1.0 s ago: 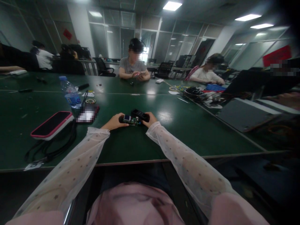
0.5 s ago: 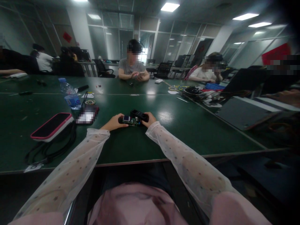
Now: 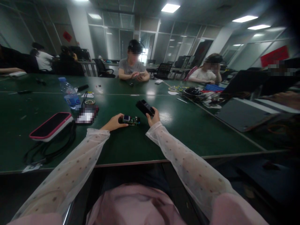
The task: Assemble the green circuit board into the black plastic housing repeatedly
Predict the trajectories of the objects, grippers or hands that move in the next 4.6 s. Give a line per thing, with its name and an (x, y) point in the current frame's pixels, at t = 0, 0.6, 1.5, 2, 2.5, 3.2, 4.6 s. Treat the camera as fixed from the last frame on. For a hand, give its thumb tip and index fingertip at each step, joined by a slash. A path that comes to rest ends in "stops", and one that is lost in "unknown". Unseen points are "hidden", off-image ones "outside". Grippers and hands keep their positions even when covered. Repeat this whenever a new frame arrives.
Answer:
black plastic housing: (145, 108) (134, 116) (132, 119) (142, 109) (141, 115) stops
left hand: (128, 125)/(126, 118) (128, 125)/(126, 115) (128, 127)/(125, 111) (127, 124)/(126, 115) stops
right hand: (147, 114)/(151, 107) (137, 121)/(138, 111) (135, 125)/(138, 115) (142, 115)/(148, 110) (141, 120)/(146, 115) stops

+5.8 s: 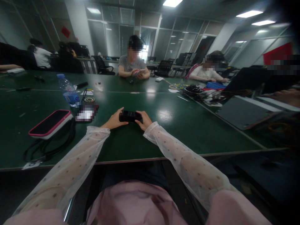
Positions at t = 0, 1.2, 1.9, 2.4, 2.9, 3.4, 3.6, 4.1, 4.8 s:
black plastic housing: (131, 116) (132, 116) (134, 113) (141, 112) (140, 113) (140, 113) (140, 113) (141, 107) (133, 114)
right hand: (136, 120)/(135, 112) (134, 123)/(136, 113) (136, 118)/(140, 111) (142, 117)/(146, 111) (141, 117)/(146, 110) (141, 117)/(146, 111) (142, 118)/(145, 112) (142, 113)/(147, 107) (136, 119)/(138, 110)

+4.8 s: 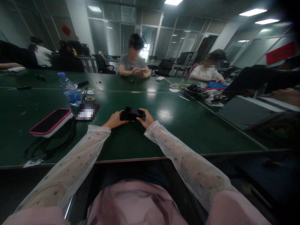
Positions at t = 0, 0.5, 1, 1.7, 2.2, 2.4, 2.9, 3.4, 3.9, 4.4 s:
black plastic housing: (134, 113) (131, 115) (133, 115) (134, 114) (136, 110) (143, 105) (145, 111) stops
right hand: (137, 118)/(139, 109) (136, 118)/(140, 108) (135, 121)/(138, 111) (137, 119)/(139, 112) (139, 115)/(142, 108) (144, 111)/(149, 105) (145, 114)/(150, 109) (149, 109)/(157, 104) (149, 109)/(155, 105) (147, 110)/(150, 108)

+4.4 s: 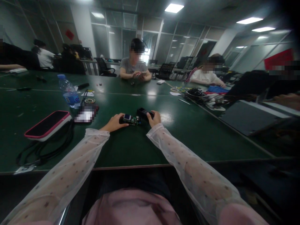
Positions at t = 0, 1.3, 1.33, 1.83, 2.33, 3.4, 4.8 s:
black plastic housing: (145, 114) (145, 114) (145, 114) (146, 114) (145, 115) (135, 115) (132, 118)
right hand: (148, 113)/(151, 111) (146, 119)/(151, 113) (146, 119)/(150, 113) (146, 119)/(150, 113) (146, 119)/(150, 113) (138, 120)/(141, 111) (137, 124)/(138, 114)

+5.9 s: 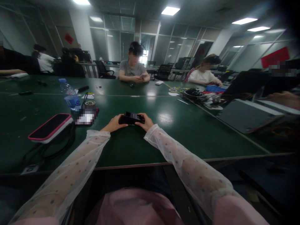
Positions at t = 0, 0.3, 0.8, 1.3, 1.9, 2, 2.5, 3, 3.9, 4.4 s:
black plastic housing: (134, 117) (135, 114) (148, 111) (147, 114) (147, 114) (147, 114) (147, 114) (147, 113) (142, 117) (143, 114)
right hand: (136, 123)/(137, 115) (137, 120)/(140, 112) (148, 115)/(153, 110) (146, 116)/(153, 111) (147, 117)/(152, 112) (147, 117)/(152, 112) (147, 118)/(152, 112) (147, 117)/(152, 112) (143, 122)/(146, 115) (144, 118)/(147, 112)

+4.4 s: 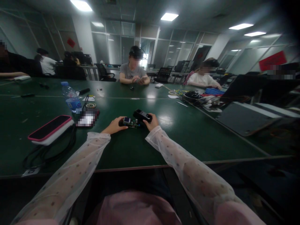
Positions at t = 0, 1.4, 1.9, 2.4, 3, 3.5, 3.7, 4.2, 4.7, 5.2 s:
black plastic housing: (142, 116) (132, 122) (132, 122) (142, 113) (141, 119) (141, 118) (141, 119) (141, 118) (137, 115) (133, 119)
right hand: (144, 120)/(147, 114) (136, 128)/(137, 117) (136, 128)/(137, 119) (142, 118)/(147, 113) (143, 124)/(145, 116) (142, 124)/(145, 116) (143, 124)/(144, 116) (143, 123)/(145, 116) (139, 120)/(142, 112) (137, 124)/(137, 115)

